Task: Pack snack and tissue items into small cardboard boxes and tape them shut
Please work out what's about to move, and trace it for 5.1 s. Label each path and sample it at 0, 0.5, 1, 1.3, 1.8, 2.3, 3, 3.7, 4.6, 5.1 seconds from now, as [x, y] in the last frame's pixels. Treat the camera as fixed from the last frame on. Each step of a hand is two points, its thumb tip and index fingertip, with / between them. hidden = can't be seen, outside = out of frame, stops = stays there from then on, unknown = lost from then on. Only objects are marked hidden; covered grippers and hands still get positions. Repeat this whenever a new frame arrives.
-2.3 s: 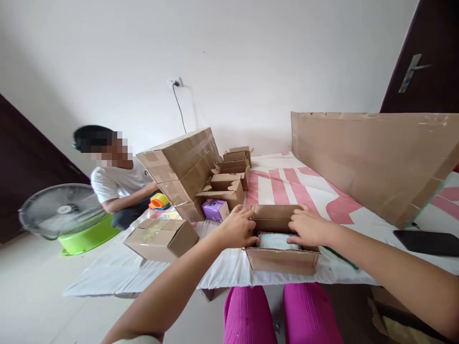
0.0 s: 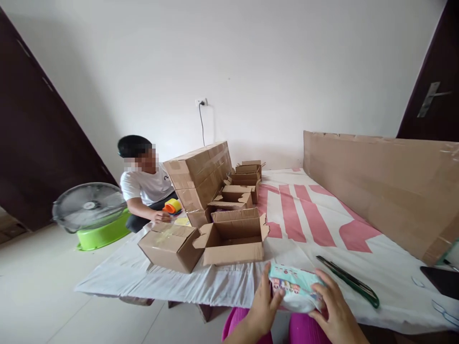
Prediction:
small cardboard box: [234, 239] [234, 239] [234, 239] [234, 239] [234, 239] [234, 239] [234, 239] [234, 239] [234, 239] [232, 226]
teal and pink wet wipes pack: [296, 288] [301, 286] [295, 186] [309, 220] [255, 278] [240, 271] [239, 272] hidden [239, 270] [228, 254]
left hand: [279, 288]/[269, 263] [285, 289]/[284, 272] [298, 188]/[286, 182] [309, 231]/[288, 212] [249, 293]/[238, 268] [235, 279]/[227, 266] [233, 279]/[225, 266] unknown
right hand: [316, 306]/[312, 287] [318, 308]/[321, 286] [305, 190]/[306, 184] [312, 231]/[319, 220] [276, 299]/[274, 276] [267, 242]/[264, 241] [262, 236]/[263, 239] [449, 303]/[438, 295] unknown

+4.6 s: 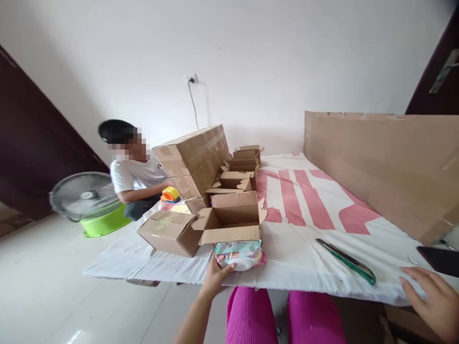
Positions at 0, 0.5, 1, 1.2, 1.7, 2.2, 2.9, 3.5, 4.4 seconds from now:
small cardboard box: [232, 220] [232, 213] [236, 198] [238, 191] stops
teal and pink wet wipes pack: [240, 255] [229, 240] [235, 221] [236, 210] stops
small cardboard box: [169, 232] [169, 232] [169, 232] [169, 232] [169, 232] [169, 232] [235, 249] [273, 254] [266, 261]
small cardboard box: hidden hidden [110, 228] [110, 228] [110, 228] [136, 228] [172, 227] [196, 226] [196, 226]
green utility knife: [347, 261] [347, 261] [347, 261] [347, 261] [347, 261] [347, 261] [347, 261] [333, 253] [255, 234]
left hand: [235, 261]/[227, 245] [223, 246]/[214, 236] [230, 225]/[220, 218] [231, 218]/[220, 213] [239, 248]/[236, 239] [151, 220]/[146, 218] unknown

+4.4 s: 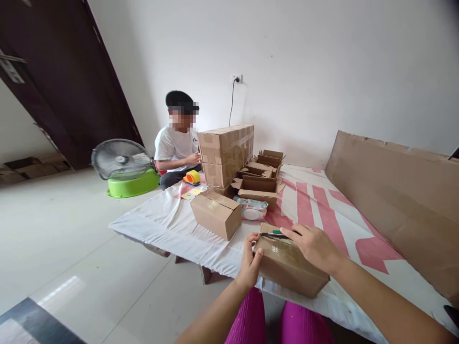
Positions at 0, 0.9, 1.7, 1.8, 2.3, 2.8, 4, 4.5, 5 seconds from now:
small cardboard box: [290, 263] [298, 255] [298, 258] [295, 257] [296, 260] [306, 257] [311, 261] [310, 259] [301, 259]
green utility knife: [276, 235] [344, 247] [357, 283] stops
left hand: [259, 248]/[259, 240] [261, 245]/[260, 235] [268, 280]/[280, 268] [268, 283]/[279, 272] [260, 252]/[263, 250] [281, 298]/[290, 300] [286, 294]/[294, 298] [284, 264]/[293, 266] [282, 267]/[272, 249]
right hand: [299, 236]/[283, 231] [362, 255]/[345, 240] [333, 278]/[329, 259] [321, 285]/[319, 265] [317, 286]/[318, 266] [322, 317]/[314, 305] outside unknown

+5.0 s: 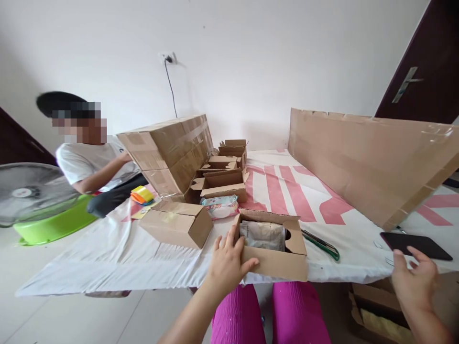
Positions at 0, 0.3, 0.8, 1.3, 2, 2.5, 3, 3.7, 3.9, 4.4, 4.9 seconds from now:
small cardboard box: [271, 246] [270, 247] [267, 241] [227, 221] stops
whitish snack packet: [263, 236] [261, 237] [256, 240] [297, 224] [292, 260] [273, 165] [294, 244] [242, 248] [242, 250] [239, 245] [236, 242]
left hand: [256, 258]/[245, 244] [257, 260]/[243, 254] [255, 261]/[245, 250] [220, 243]/[214, 232] [270, 276]/[272, 257] [259, 177]/[259, 175] [279, 265]/[283, 248] [228, 261]/[226, 254] [225, 257]/[218, 249] [226, 249]/[221, 245] [224, 254]/[218, 255]
right hand: [394, 247]/[404, 244] [284, 239]/[277, 233] [266, 239]/[268, 238] [310, 229]/[314, 227] [312, 267]/[309, 255] [284, 173]/[286, 175] [295, 243]/[287, 230] [264, 252]/[259, 241] [263, 253]/[260, 243] [263, 251]/[260, 244] [265, 251]/[260, 248]

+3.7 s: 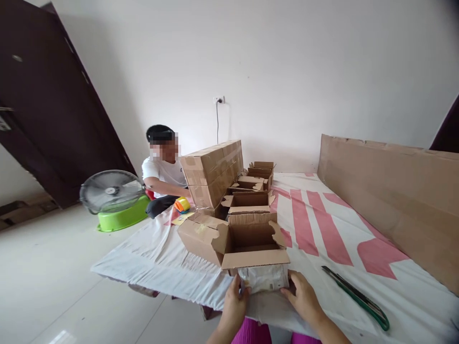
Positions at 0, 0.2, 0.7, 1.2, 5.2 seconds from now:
whitish snack packet: [263, 277] [262, 278] [260, 272] [257, 253] [257, 253]
left hand: [248, 288]/[246, 279] [245, 282]/[239, 271] [247, 273]/[243, 267] [244, 278]/[238, 277] unknown
right hand: [286, 288]/[282, 273] [285, 289]/[282, 276] [285, 286]/[282, 277] [288, 287]/[282, 282] [228, 194]/[230, 191]

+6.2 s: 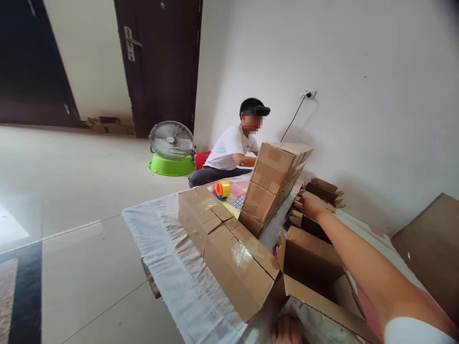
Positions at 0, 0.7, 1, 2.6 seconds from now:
small cardboard box: [316, 277] [309, 252] [304, 237] [307, 234]
whitish snack packet: [319, 327] [311, 285] [304, 267] [305, 262]
left hand: [295, 310]/[290, 300] [301, 304]/[298, 283] [295, 282]/[292, 268] [191, 199]/[185, 195]
right hand: [295, 204]/[298, 202] [320, 303]/[322, 288] [314, 286]/[318, 278] outside/[313, 331]

